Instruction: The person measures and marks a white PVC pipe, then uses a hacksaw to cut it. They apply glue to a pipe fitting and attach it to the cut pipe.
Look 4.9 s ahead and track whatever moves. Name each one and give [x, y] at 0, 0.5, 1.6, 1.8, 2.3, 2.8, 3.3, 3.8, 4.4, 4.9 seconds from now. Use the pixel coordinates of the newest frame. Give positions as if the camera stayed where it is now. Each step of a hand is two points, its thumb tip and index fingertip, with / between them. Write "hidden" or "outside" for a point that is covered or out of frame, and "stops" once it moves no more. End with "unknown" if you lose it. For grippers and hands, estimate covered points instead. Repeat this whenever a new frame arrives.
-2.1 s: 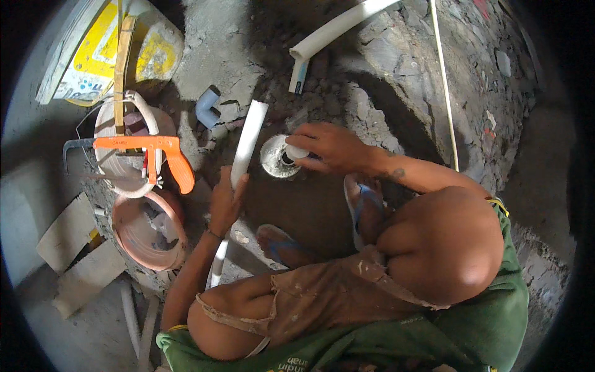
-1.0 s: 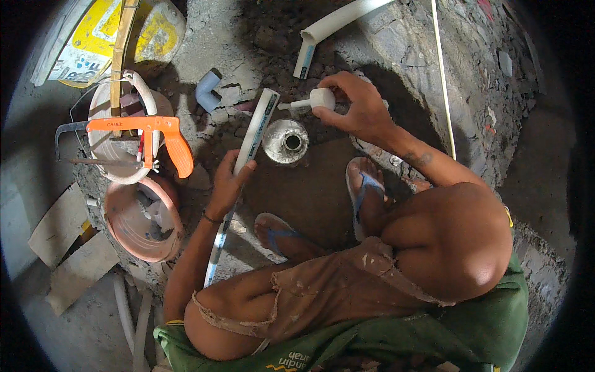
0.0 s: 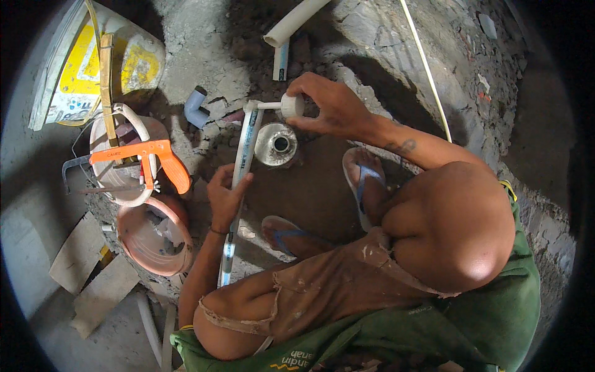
white PVC pipe with blue print: [237, 188] [235, 189] [234, 193] [235, 193] [232, 193] [234, 193] [227, 194] [225, 186] [224, 178] [219, 143]
white glue cap with applicator brush: [288, 106] [295, 110] [300, 112] [300, 113] [298, 113] [292, 114] [289, 120] [276, 145] hidden hidden
left hand: [249, 176]/[240, 169] [245, 176]/[240, 168] [247, 177]/[239, 162] [244, 178]/[239, 165] [239, 176]/[240, 164] [230, 172]/[243, 167] [222, 177]/[236, 169] [223, 164]/[232, 160] [225, 156]/[234, 154] [218, 134]/[228, 133]
right hand: [294, 122]/[292, 94] [301, 127]/[299, 100] [305, 97]/[299, 113] [307, 97]/[301, 114] [306, 97]/[296, 114] [300, 99]/[293, 114] [291, 133]/[279, 114] [288, 156]/[281, 142] [279, 159]/[279, 152] [300, 187]/[296, 196]

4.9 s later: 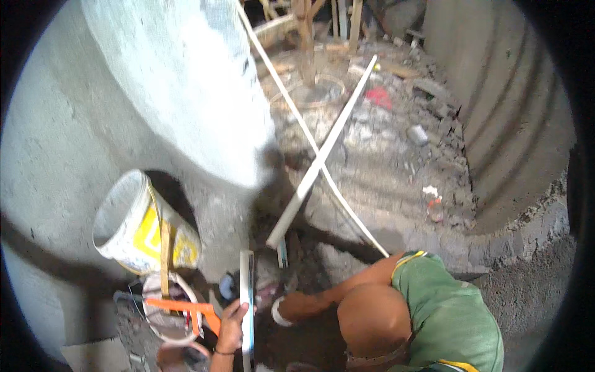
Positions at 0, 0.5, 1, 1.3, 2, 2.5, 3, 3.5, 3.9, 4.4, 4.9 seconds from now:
white PVC pipe with blue print: [246, 312] [232, 303] [187, 318] [174, 318] [178, 316] [193, 308] [213, 307] [202, 312] [201, 312] [212, 311] [221, 309]
grey PVC elbow fitting: [228, 286] [228, 286] [228, 286] [225, 297] [226, 275] [223, 218] [237, 179] [234, 183] [237, 184] [237, 189] [223, 201]
left hand: [245, 306]/[251, 306] [231, 288]/[239, 295] [170, 292]/[184, 292] [159, 302]/[174, 305] [167, 305]/[183, 310] [186, 304]/[199, 309] [206, 311]/[216, 306] [193, 310]/[209, 309] [192, 306]/[208, 310] [206, 310]/[216, 306] [216, 310]/[225, 304]
right hand: [307, 337]/[305, 344] [291, 320]/[292, 316] [280, 311]/[278, 305] [233, 298]/[227, 295] [227, 280]/[222, 275] [227, 220]/[215, 222] [251, 170]/[230, 179] [239, 183]/[226, 173] [243, 182]/[230, 176] [238, 192]/[230, 177] [222, 219]/[213, 184]

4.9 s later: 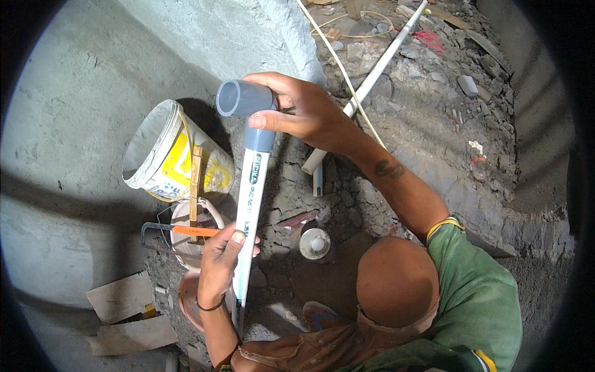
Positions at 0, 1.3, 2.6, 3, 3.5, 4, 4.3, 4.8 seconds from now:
white PVC pipe with blue print: [245, 232] [213, 210] [161, 137] [167, 83] [217, 107] [216, 127] [217, 127] [199, 125]
grey PVC elbow fitting: [255, 108] [186, 75] hidden hidden [34, 103] hidden [49, 57] [55, 40]
left hand: [239, 233]/[251, 227] [201, 178]/[213, 191] [108, 74]/[123, 75] [131, 68]/[149, 63] [182, 83]/[194, 84] [185, 105]/[196, 107] [182, 105]/[193, 107] [171, 101]/[188, 97]
right hand: [251, 125]/[243, 91] [249, 178]/[243, 173] [251, 248]/[243, 209] [318, 305]/[330, 240] [404, 333]/[411, 283] [411, 265]/[391, 264] [407, 265]/[392, 254] [375, 272]/[374, 278]

